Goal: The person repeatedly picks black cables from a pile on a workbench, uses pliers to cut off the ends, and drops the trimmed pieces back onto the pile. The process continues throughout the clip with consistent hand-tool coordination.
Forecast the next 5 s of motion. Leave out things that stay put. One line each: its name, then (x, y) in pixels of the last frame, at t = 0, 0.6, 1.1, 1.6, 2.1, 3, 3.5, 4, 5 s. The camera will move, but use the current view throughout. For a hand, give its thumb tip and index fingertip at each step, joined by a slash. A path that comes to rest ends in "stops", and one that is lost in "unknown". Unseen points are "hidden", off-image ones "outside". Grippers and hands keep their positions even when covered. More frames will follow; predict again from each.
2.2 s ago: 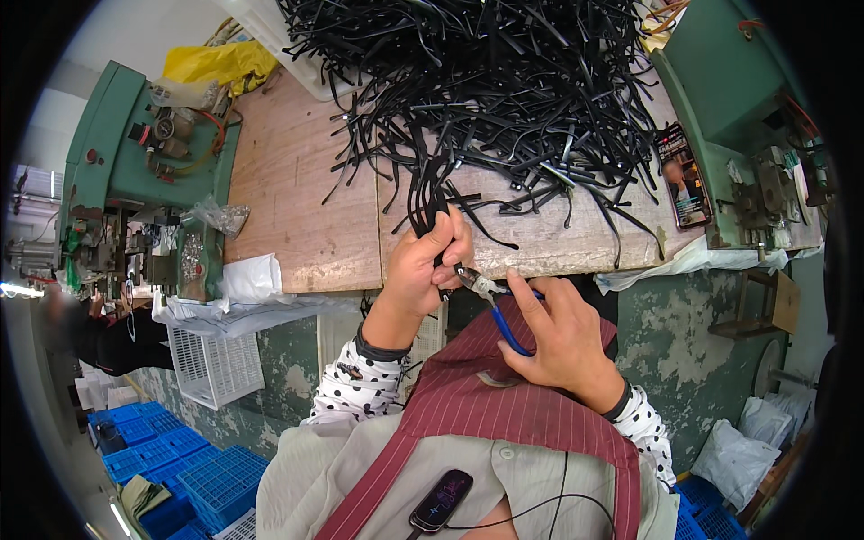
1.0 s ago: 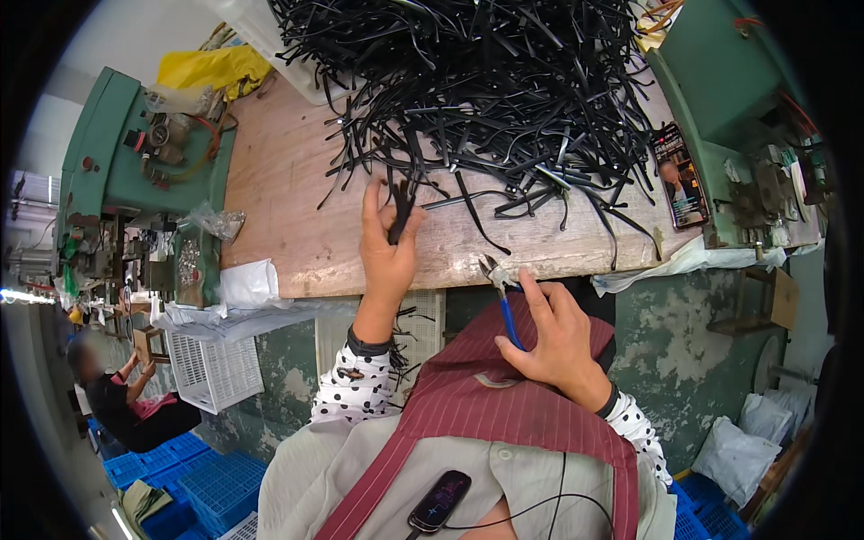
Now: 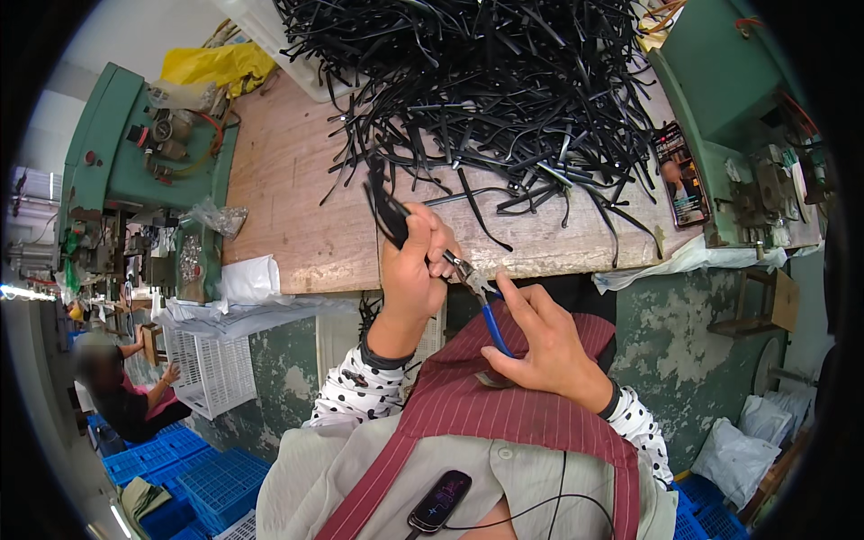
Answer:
thick bunch of black plastic strips: (394, 220) (392, 232) (406, 213) (402, 218) (417, 210) (409, 209) (409, 213) (389, 229) (390, 237)
left hand: (407, 213)/(431, 224) (412, 224)/(434, 232) (421, 208)/(443, 225) (424, 208)/(441, 226) (433, 200)/(449, 225) (426, 203)/(446, 225) (420, 207)/(445, 239) (401, 223)/(433, 240) (408, 229)/(436, 239)
right hand: (487, 355)/(500, 273) (485, 357)/(502, 274) (505, 370)/(499, 287) (485, 360)/(501, 276) (510, 362)/(498, 284) (505, 374)/(495, 290) (502, 350)/(506, 270) (496, 349)/(506, 272) (490, 347)/(502, 270)

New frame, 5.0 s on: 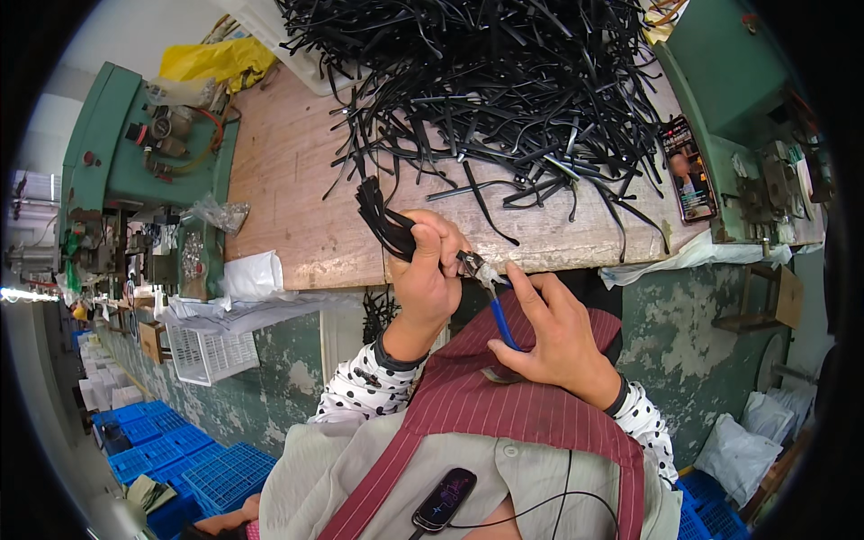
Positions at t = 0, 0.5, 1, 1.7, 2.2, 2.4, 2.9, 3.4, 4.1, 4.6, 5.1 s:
blue-handled cutting pliers: (495, 290) (520, 292) (543, 280) (711, 136) (720, 147) stops
thick bunch of black plastic strips: (394, 232) (398, 220) (392, 219) (384, 223) (379, 224) (520, 279) (651, 291) (739, 284) (780, 178) (780, 180) (771, 169)
white woven sack: (694, 255) (694, 255) (694, 255) (694, 255) (694, 255) (694, 255) (694, 261) (728, 286) (745, 292) (752, 324) (756, 324)
left hand: (413, 224)/(442, 233) (423, 209)/(439, 198) (409, 221)/(408, 210) (401, 223)/(402, 218) (395, 221)/(394, 217) (514, 281)/(529, 255) (671, 308)/(661, 311) (751, 304)/(727, 333) (785, 212)/(779, 226) (788, 213)/(783, 226) (780, 201)/(773, 220)
right hand: (497, 343)/(509, 264) (568, 327)/(488, 303) (553, 325)/(508, 282) (707, 152)/(719, 136) (727, 247)/(729, 247) (604, 303)/(604, 300) (562, 297)/(562, 285) (607, 255)/(609, 247) (692, 234)/(683, 225) (697, 321)/(693, 320) (677, 252)/(687, 245)

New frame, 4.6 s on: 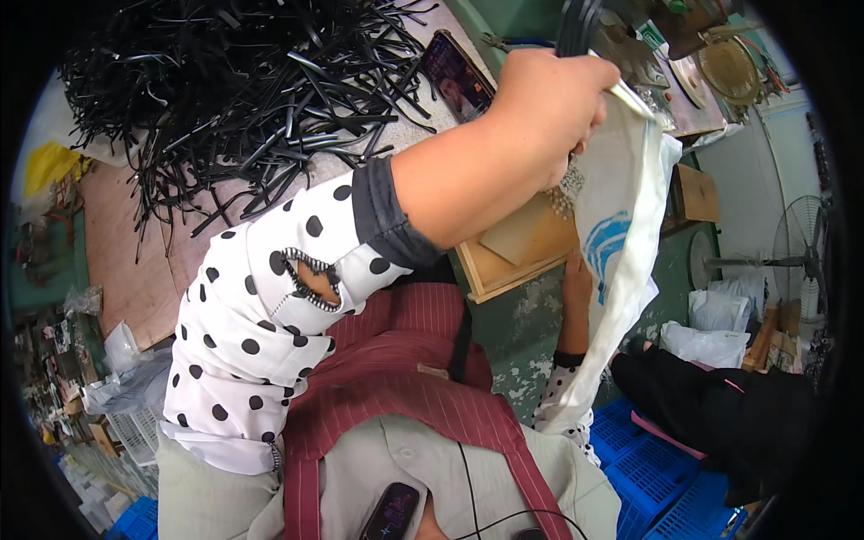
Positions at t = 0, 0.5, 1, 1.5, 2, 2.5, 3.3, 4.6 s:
blue-handled cutting pliers: hidden hidden hidden hidden (453, 302) (285, 261) (286, 237) (235, 282)
thick bunch of black plastic strips: (575, 34) (544, 22) (541, 26) (547, 29) (408, 121) (242, 307) (198, 150) (131, 257)
white woven sack: (624, 243) (625, 242) (629, 237) (627, 232) (574, 270) (470, 251) stops
wooden drawer: (516, 252) (498, 248) (498, 248) (498, 248) (498, 248) (498, 248) hidden hidden
left hand: (612, 75)/(606, 94) (583, 61)/(576, 89) (580, 63)/(581, 84) (583, 71)/(577, 98) (455, 135)/(434, 168) (264, 316)/(293, 302) (217, 158)/(209, 152) (134, 237)/(163, 246)
right hand: (570, 253)/(568, 253) (518, 187)/(531, 176) (525, 195)/(534, 186) (506, 193)/(504, 186) (470, 320)/(465, 303) (326, 271)/(311, 256) (284, 291)/(281, 227) (263, 336)/(223, 250)

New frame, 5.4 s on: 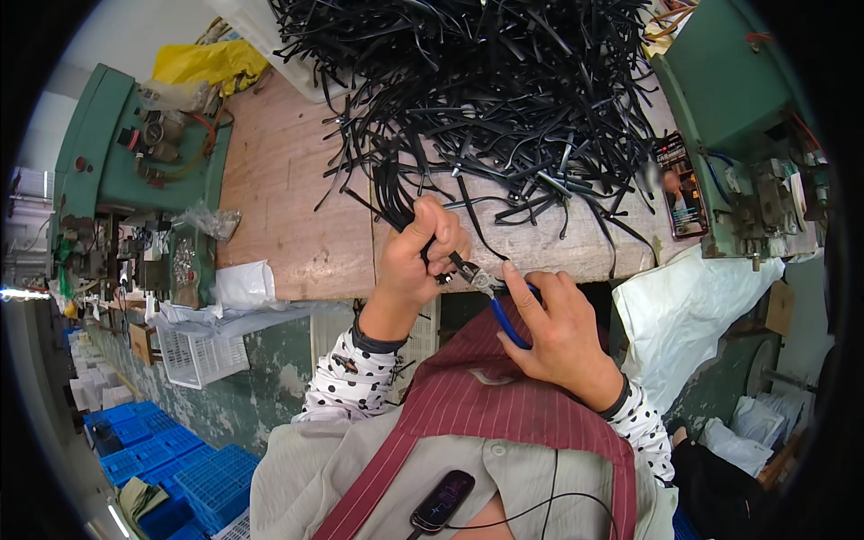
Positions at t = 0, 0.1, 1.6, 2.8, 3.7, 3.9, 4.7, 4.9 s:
blue-handled cutting pliers: (495, 294) (495, 293) (498, 283) (569, 310) (651, 286) (647, 300) (610, 384) (598, 329)
thick bunch of black plastic strips: (400, 213) (399, 211) (393, 209) (373, 220) (447, 233) (385, 231) (366, 345) (366, 345)
white woven sack: (680, 317) (680, 317) (680, 317) (680, 317) (721, 281) (699, 287) (664, 300) (664, 300)
left hand: (414, 193)/(439, 237) (412, 194)/(438, 234) (407, 196)/(440, 217) (377, 212)/(413, 227) (460, 227)/(474, 241) (399, 222)/(413, 230) (322, 330)/(314, 320) (324, 273)/(328, 263)
right hand: (508, 334)/(505, 265) (507, 331)/(506, 263) (491, 342)/(514, 255) (556, 337)/(589, 300) (656, 288)/(662, 271) (653, 322)/(668, 315) (597, 425)/(606, 363) (586, 377)/(581, 299)

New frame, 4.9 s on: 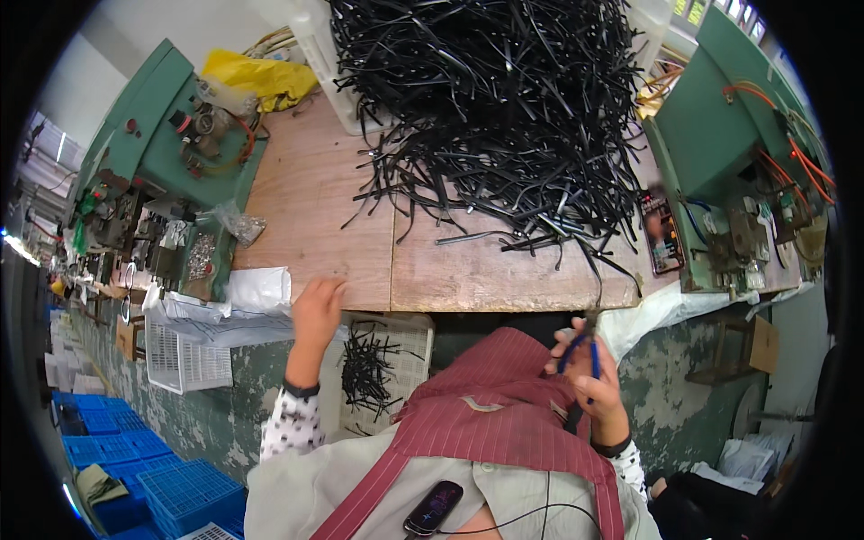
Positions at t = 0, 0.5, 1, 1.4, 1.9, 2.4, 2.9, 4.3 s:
blue-handled cutting pliers: (585, 344) (524, 332) (496, 266) (535, 278) (494, 295) (492, 302) (491, 305) (527, 305)
thin bunch of black plastic strips: hidden hidden hidden (404, 215) (418, 221) (425, 220) (423, 223) (453, 226)
left hand: (339, 288)/(343, 280) (411, 191)/(429, 163) (461, 181)/(481, 156) (420, 222)/(427, 223) (413, 224)/(445, 233) (422, 224)/(451, 239) (422, 224)/(452, 244) (464, 240)/(474, 235)
right hand: (575, 385)/(569, 321) (515, 362)/(516, 309) (502, 288)/(493, 246) (542, 303)/(526, 265) (486, 341)/(506, 269) (482, 352)/(505, 277) (479, 357)/(506, 278) (507, 345)/(541, 280)

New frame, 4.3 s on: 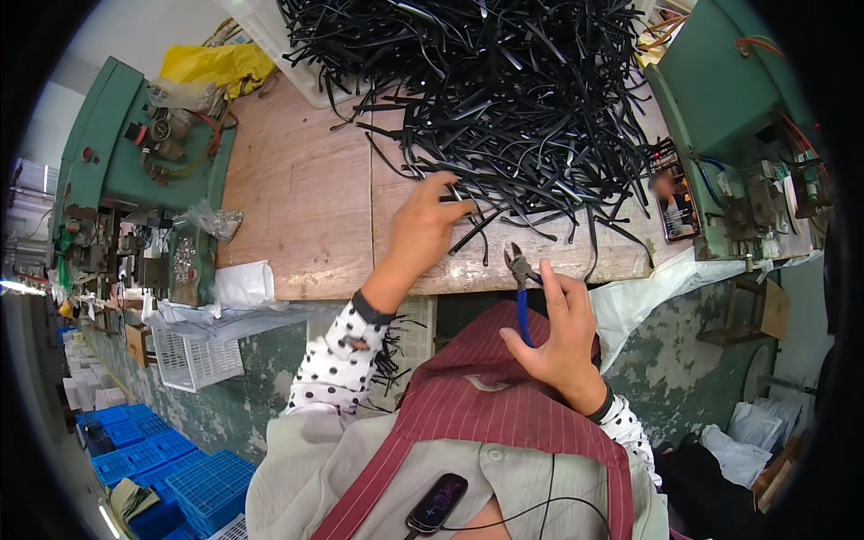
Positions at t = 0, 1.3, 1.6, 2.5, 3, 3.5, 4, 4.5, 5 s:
blue-handled cutting pliers: (527, 286) (483, 285) (481, 285) (491, 300) (504, 292) (516, 290) (491, 293) (492, 306) (491, 307)
thin bunch of black plastic strips: (439, 197) (383, 214) (387, 217) (417, 208) (411, 205) (416, 209) (392, 221) (414, 208) (414, 211)
left hand: (453, 211)/(464, 204) (393, 209)/(424, 226) (397, 212)/(427, 229) (422, 205)/(439, 240) (425, 214)/(430, 211) (435, 208)/(443, 216) (392, 213)/(431, 236) (410, 198)/(435, 236) (410, 203)/(431, 242)
right hand: (507, 329)/(541, 259) (477, 342)/(497, 260) (472, 344)/(493, 261) (500, 335)/(500, 273) (500, 330)/(519, 270) (502, 336)/(529, 266) (483, 348)/(505, 267) (492, 363)/(500, 281) (498, 344)/(501, 283)

